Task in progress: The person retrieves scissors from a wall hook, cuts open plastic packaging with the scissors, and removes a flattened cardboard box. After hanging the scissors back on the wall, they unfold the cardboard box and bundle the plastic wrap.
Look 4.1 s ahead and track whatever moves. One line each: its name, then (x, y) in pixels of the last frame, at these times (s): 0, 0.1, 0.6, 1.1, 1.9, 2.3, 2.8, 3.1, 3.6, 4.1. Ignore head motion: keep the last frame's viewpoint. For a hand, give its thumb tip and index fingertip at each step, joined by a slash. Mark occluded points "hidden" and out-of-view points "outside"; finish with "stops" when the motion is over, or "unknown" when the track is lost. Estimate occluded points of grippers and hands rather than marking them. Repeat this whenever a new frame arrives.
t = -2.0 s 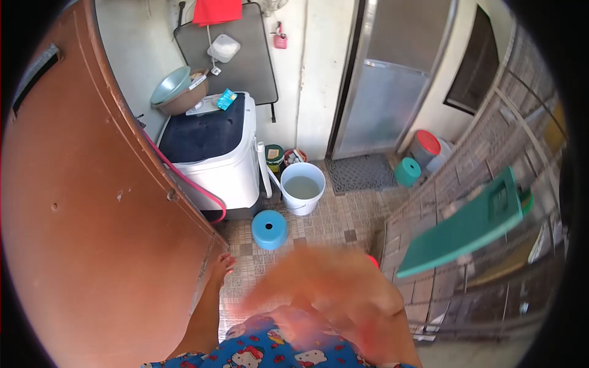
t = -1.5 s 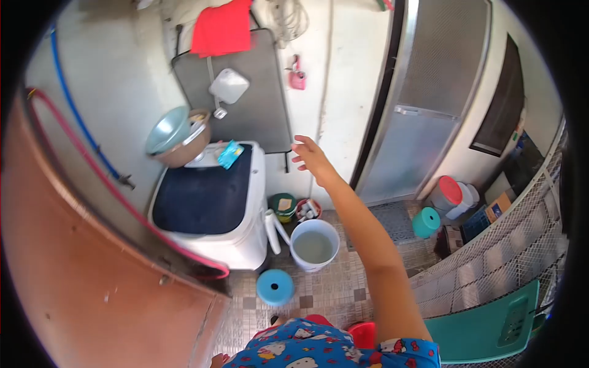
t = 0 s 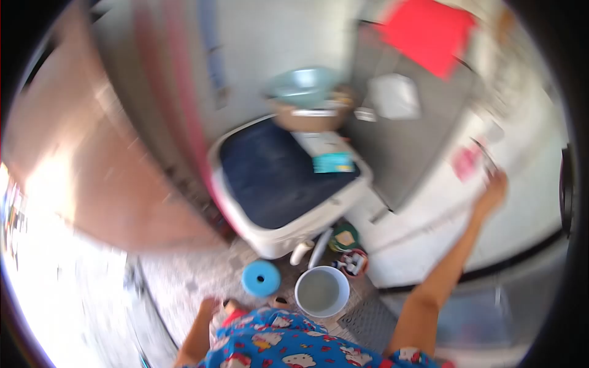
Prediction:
scissors with black and white handles: (489, 164) (452, 159) (102, 324) (79, 351) hidden hidden hidden hidden hidden hidden
left hand: (215, 299)/(217, 295) (216, 295)/(221, 290) (111, 320)/(119, 307) (88, 347)/(86, 343) outside outside unknown
right hand: (490, 170)/(492, 167) (460, 182)/(462, 178) (131, 311)/(123, 310) (91, 346)/(85, 341) outside unknown

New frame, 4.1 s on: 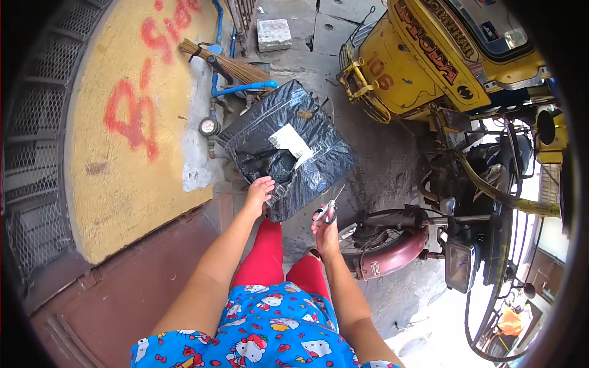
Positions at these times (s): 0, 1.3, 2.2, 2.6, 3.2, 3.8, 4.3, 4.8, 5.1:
scissors with black and white handles: (330, 206) (298, 161) (300, 161) (308, 158) (312, 159) (316, 149) (319, 152) (339, 162) (347, 161)
black plastic wrap with white label: (289, 149) (296, 139) (296, 142) (301, 143) stops
left hand: (269, 183)/(271, 179) (295, 155)/(286, 151) (295, 156)/(289, 152) (299, 155)/(292, 150) (299, 144)/(289, 140) (300, 148)/(291, 145) (294, 147)/(288, 146) (327, 151)/(320, 144) (324, 147)/(318, 144)
right hand: (334, 209)/(322, 207) (295, 161)/(291, 166) (297, 163)/(295, 170) (304, 160)/(303, 167) (313, 161)/(310, 167) (316, 146)/(314, 153) (316, 153)/(313, 157) (334, 165)/(337, 167) (345, 164)/(347, 169)

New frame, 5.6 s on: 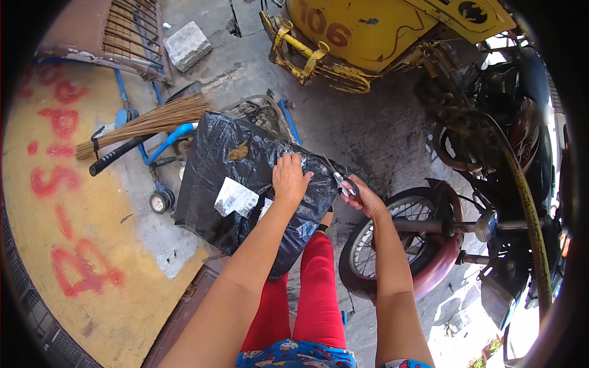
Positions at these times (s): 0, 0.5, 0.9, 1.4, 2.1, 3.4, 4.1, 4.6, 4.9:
scissors with black and white handles: (339, 178) (331, 175) (321, 174) (318, 177) (311, 177) (295, 184) (316, 195) (308, 192) (303, 188)
black plastic wrap with white label: (253, 187) (256, 185) (256, 181) (252, 183) (248, 185) (241, 192) (245, 196) (244, 195) (241, 192)
left hand: (307, 174)/(298, 161) (302, 166)/(298, 163) (307, 172)/(305, 170) (300, 177)/(299, 174) (298, 184)/(295, 182) (280, 197)/(279, 196) (270, 200)/(268, 200) (280, 185)/(277, 180) (283, 185)/(280, 179)
right hand: (343, 181)/(347, 186) (334, 178)/(339, 179) (323, 181)/(332, 179) (325, 181)/(331, 182) (314, 183)/(324, 182) (295, 189)/(306, 187) (314, 207)/(320, 198) (307, 202)/(311, 204) (300, 192)/(304, 199)

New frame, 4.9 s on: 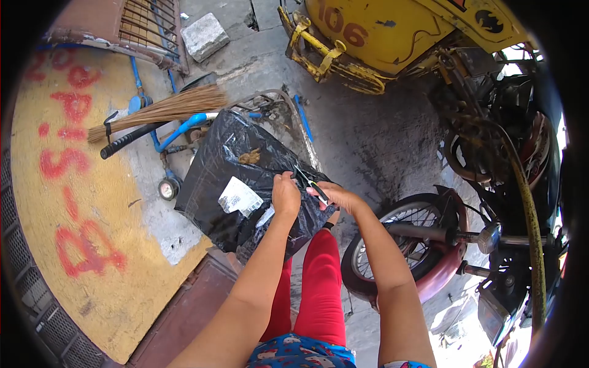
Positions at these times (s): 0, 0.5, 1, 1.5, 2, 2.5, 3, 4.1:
scissors with black and white handles: (311, 184) (302, 173) (325, 186) (317, 186) (325, 195) (299, 193) (329, 182) (344, 199)
black plastic wrap with white label: (250, 184) (248, 184) (260, 181) (263, 184) (251, 187) (247, 186) (246, 185) (268, 180)
left hand: (292, 180)/(289, 174) (301, 202)/(306, 201) (291, 206)/(295, 199) (305, 216)/(296, 208) (306, 221)/(306, 220) (307, 225)/(306, 225) (317, 235)/(315, 230) (329, 204)/(329, 195)
right hand: (308, 189)/(312, 195) (299, 181)/(303, 185) (324, 191)/(322, 198) (305, 198)/(318, 184) (329, 197)/(333, 202) (300, 197)/(308, 196) (325, 199)/(332, 180) (334, 206)/(346, 196)

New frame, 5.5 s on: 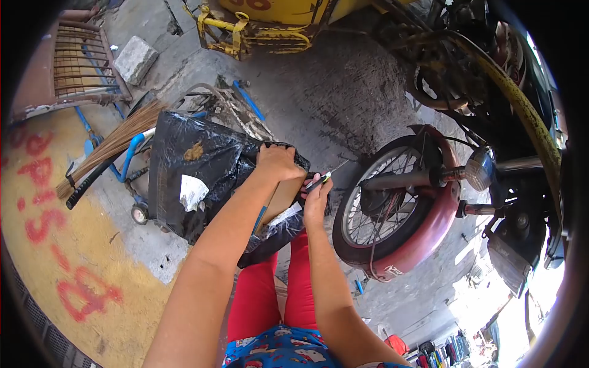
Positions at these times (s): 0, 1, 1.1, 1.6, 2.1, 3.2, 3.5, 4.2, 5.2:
scissors with black and white handles: (325, 178) (310, 159) (304, 157) (319, 198) (281, 209) (271, 219) (283, 210) (296, 199) (313, 180)
black plastic wrap with white label: (210, 175) (204, 174) (201, 175) (197, 181) (194, 190) (185, 189) (185, 189) (200, 175) (215, 176)
flattened cardboard box with blue print: (279, 198) (269, 209) (267, 209) (250, 209) (227, 215) (199, 235) (210, 230) (216, 217) (238, 201)
left hand: (301, 173)/(290, 155) (295, 180)/(291, 166) (295, 181)/(291, 167) (287, 175)/(289, 161) (266, 266)/(260, 254) (220, 257)/(223, 254) (145, 238)/(140, 234) (148, 202)/(150, 201) (169, 233)/(169, 232)
right hand: (319, 173)/(320, 173) (302, 167)/(308, 160) (299, 163)/(303, 156) (309, 196)/(314, 189) (268, 212)/(280, 206) (262, 215)/(261, 208) (275, 207)/(273, 201) (282, 197)/(287, 192) (303, 175)/(306, 175)

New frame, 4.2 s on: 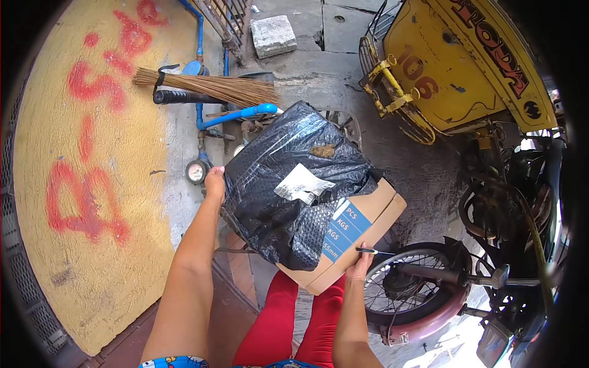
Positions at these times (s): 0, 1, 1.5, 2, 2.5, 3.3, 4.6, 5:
scissors with black and white handles: (373, 251) (390, 243) (389, 247) (392, 244) (407, 265) (432, 285) (498, 340) hidden
black plastic wrap with white label: (296, 182) (302, 192) (303, 191) (310, 190) (293, 168) (269, 187) (184, 271) (184, 271)
flattened cardboard box with blue print: (345, 235) (366, 231) (361, 239) (356, 235) (363, 220) (385, 230) (405, 258) hidden
left hand: (221, 167)/(223, 168) (218, 210)/(217, 209) (224, 181)/(224, 171) (295, 113)/(292, 112) (250, 90)/(245, 92) (195, 131)/(195, 131) (232, 278)/(229, 261) unknown
right hand: (364, 244)/(367, 242) (388, 236)/(383, 236) (386, 241)/(383, 240) (389, 238)/(387, 238) (404, 257)/(402, 256) (433, 278)/(428, 275) (506, 325)/(502, 315) unknown

